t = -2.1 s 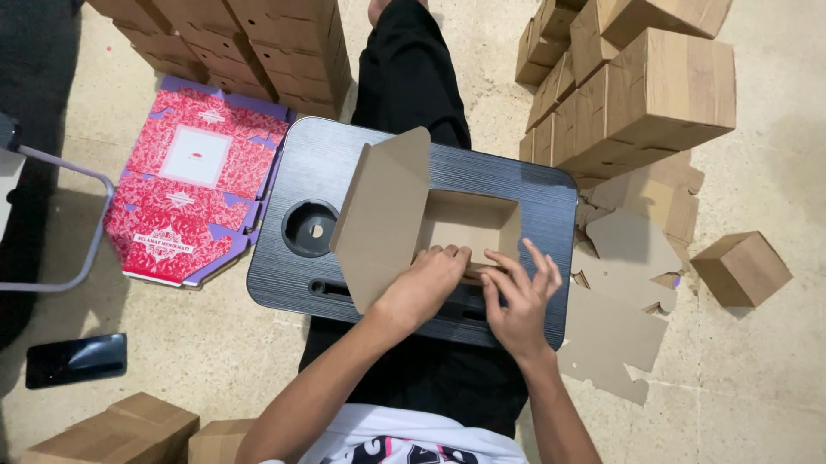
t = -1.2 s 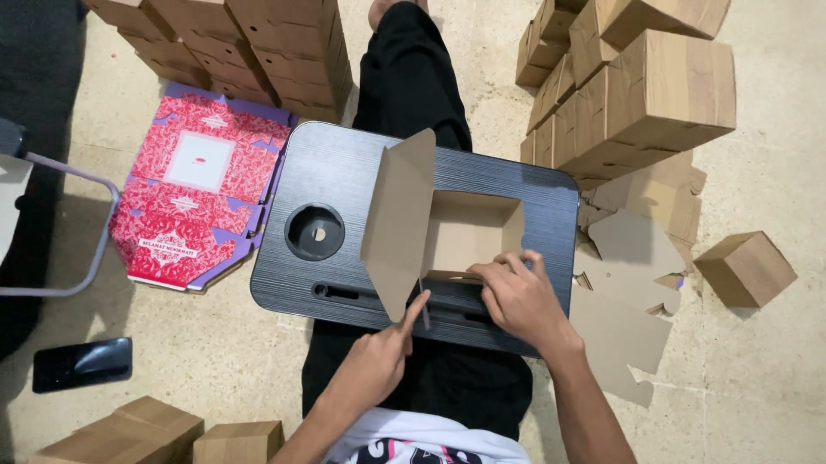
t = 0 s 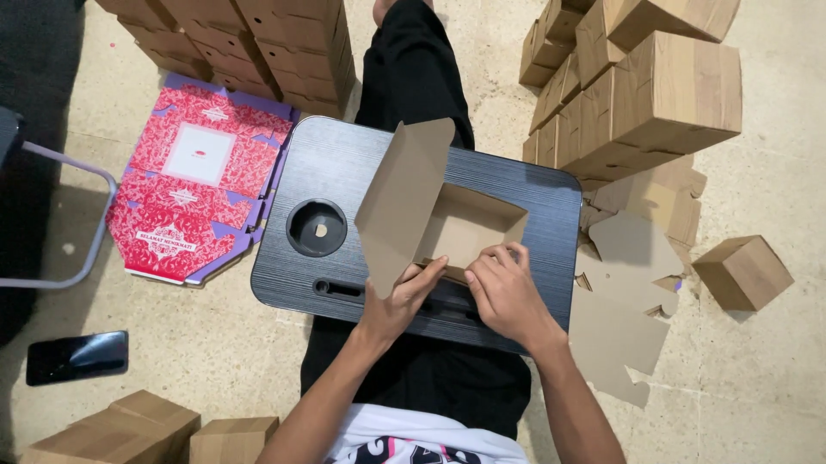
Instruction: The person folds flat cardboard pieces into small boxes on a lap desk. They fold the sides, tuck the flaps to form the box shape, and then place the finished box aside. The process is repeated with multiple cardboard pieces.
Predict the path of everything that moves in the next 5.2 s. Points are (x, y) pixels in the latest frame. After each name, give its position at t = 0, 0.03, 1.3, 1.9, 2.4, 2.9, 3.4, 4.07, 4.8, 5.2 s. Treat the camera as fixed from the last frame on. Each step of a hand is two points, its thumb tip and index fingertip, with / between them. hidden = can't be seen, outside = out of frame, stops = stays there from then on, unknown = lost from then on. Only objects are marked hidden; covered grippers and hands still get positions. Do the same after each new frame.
small wood-patterned cardboard box: (462, 232) (462, 232) (469, 226) (471, 225) (475, 226) (475, 235) (485, 236) (477, 236) (474, 229) (469, 225)
left hand: (435, 269)/(439, 257) (435, 268)/(439, 256) (429, 223)/(429, 191) (408, 180)/(389, 140) (442, 225)/(439, 187) (434, 245)/(430, 204) (439, 259)/(442, 230) (440, 265)/(435, 225) (423, 256)/(441, 224) (442, 269)/(435, 230)
right hand: (464, 273)/(469, 286) (464, 273)/(469, 286) (510, 247)/(507, 231) (562, 214)/(587, 176) (536, 235)/(555, 202) (506, 249)/(534, 213) (536, 264)/(538, 232) (517, 260)/(527, 230) (512, 262)/(518, 237) (501, 267)/(510, 241)

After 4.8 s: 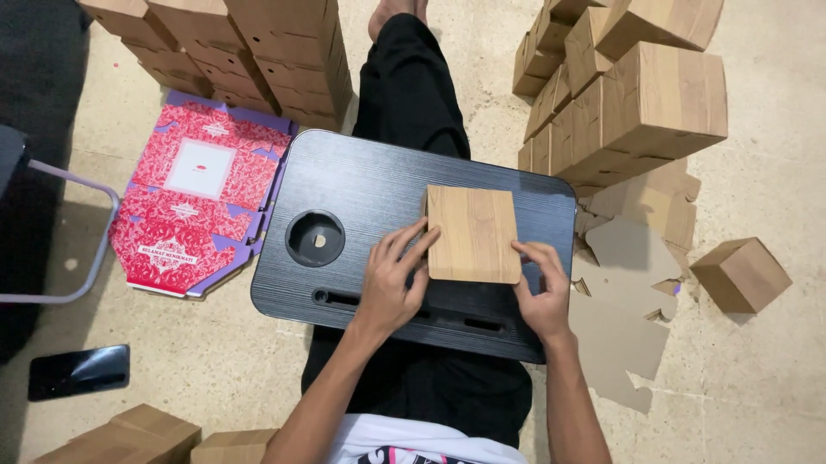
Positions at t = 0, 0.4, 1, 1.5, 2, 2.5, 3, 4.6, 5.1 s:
small wood-patterned cardboard box: (472, 235) (467, 231) (467, 228) (469, 225) (470, 229) (484, 229) (512, 249) hidden hidden
left hand: (423, 262)/(439, 229) (441, 274)/(434, 236) (435, 267)/(431, 247) (430, 240)/(419, 197) (446, 248)/(415, 197) (469, 261)/(422, 217) (501, 293)/(455, 238) (441, 298)/(435, 279) (441, 299)/(435, 280)
right hand: (510, 266)/(516, 241) (500, 272)/(508, 246) (513, 267)/(516, 257) (509, 227)/(509, 195) (517, 242)/(515, 198) (539, 264)/(520, 232) (562, 289)/(528, 258) unknown

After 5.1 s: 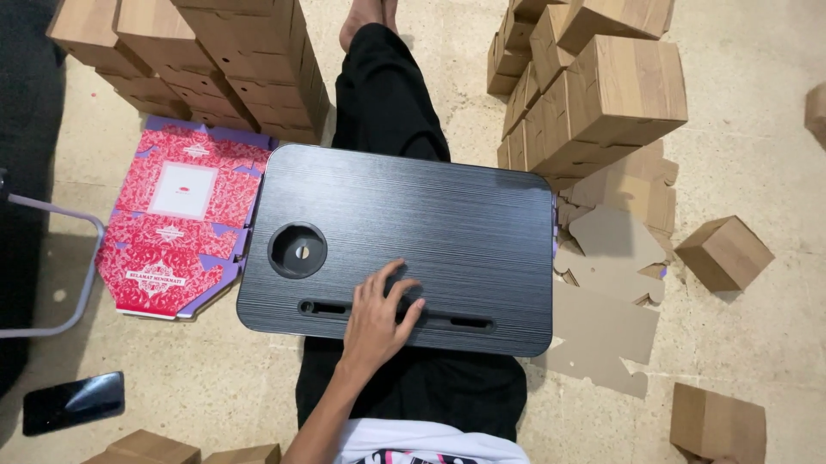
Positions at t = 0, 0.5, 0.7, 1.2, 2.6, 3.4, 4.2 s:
small wood-patterned cardboard box: hidden (719, 424) (718, 422) (696, 409) stops
flat die-cut cardboard sheet: (608, 298) (608, 298) (608, 298) (608, 298) (601, 293) (674, 323) (393, 316)
left hand: (422, 302)/(416, 284) (422, 302)/(416, 284) (423, 303)/(418, 284) (444, 309)/(439, 261) (446, 300)/(446, 260) (439, 287)/(441, 262) (384, 240)/(362, 195)

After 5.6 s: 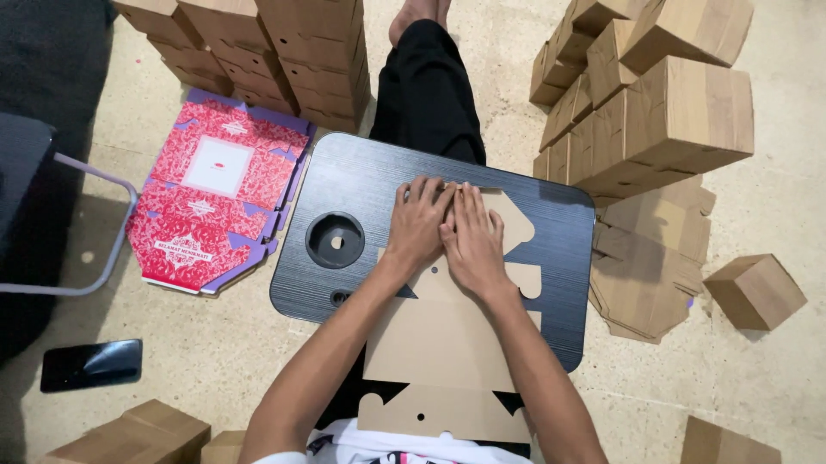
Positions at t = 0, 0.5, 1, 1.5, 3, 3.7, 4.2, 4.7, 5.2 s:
left hand: (452, 211)/(454, 189) (449, 209)/(451, 191) (450, 211)/(445, 192) (449, 212)/(450, 192) (476, 224)/(472, 192) (473, 229)/(480, 197) (472, 227)/(476, 200) (398, 203)/(378, 176) (437, 209)/(439, 201)
right hand: (442, 222)/(454, 192) (438, 221)/(453, 190) (489, 210)/(487, 192) (452, 207)/(454, 191) (496, 243)/(481, 224) (472, 218)/(486, 201) (449, 264)/(478, 230) (450, 267)/(478, 231) (454, 268)/(477, 231)

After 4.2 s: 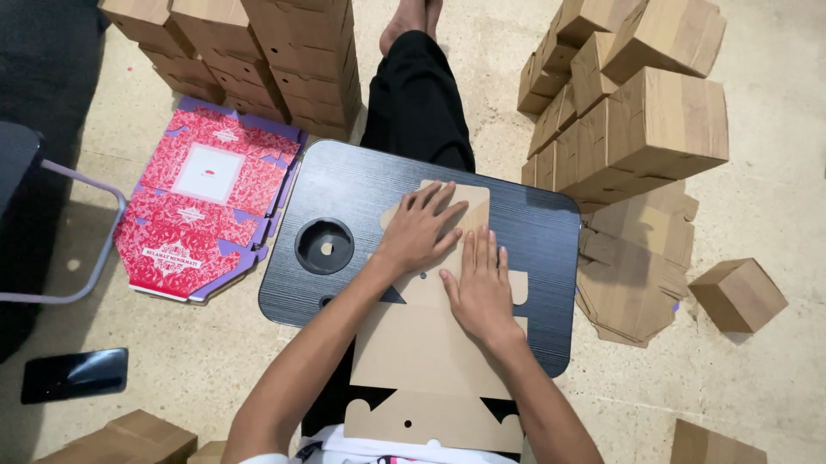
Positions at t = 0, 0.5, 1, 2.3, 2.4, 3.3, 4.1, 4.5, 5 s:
flat die-cut cardboard sheet: (439, 317) (439, 316) (440, 316) (441, 298) (442, 292) (448, 295) stops
left hand: (463, 232)/(467, 206) (389, 208)/(370, 182) (428, 214)/(430, 207) (429, 229)/(414, 212) (427, 224)/(418, 210) (389, 224)/(415, 230) (437, 279)/(436, 225) (440, 297)/(438, 222) (424, 328)/(453, 235)
right hand: (440, 268)/(468, 235) (441, 272)/(468, 236) (445, 273)/(467, 236) (484, 243)/(506, 214) (494, 236)/(514, 208) (513, 253)/(493, 251) (419, 256)/(434, 230) (471, 247)/(470, 228) (529, 261)/(525, 236)

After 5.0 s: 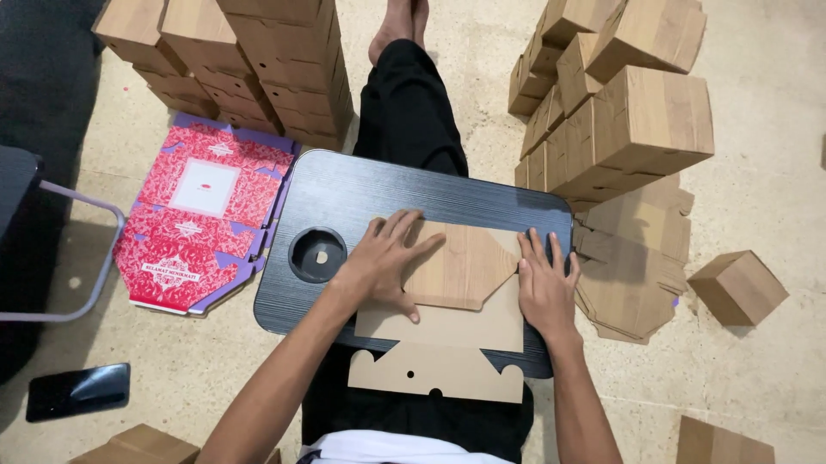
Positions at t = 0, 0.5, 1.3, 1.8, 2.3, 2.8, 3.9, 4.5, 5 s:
flat die-cut cardboard sheet: (443, 300) (443, 285) (449, 279) stops
left hand: (420, 330)/(445, 237) (432, 193)/(434, 184) (464, 293)/(464, 245) (463, 288)/(466, 239) (453, 279)/(467, 250) (452, 276)/(469, 249) (402, 254)/(394, 218) (412, 249)/(390, 224) (395, 198)/(404, 192)
right hand: (523, 259)/(518, 235) (514, 265)/(518, 238) (502, 278)/(520, 255) (468, 266)/(471, 237) (472, 269)/(472, 255) (461, 277)/(470, 249) (456, 287)/(467, 253) stops

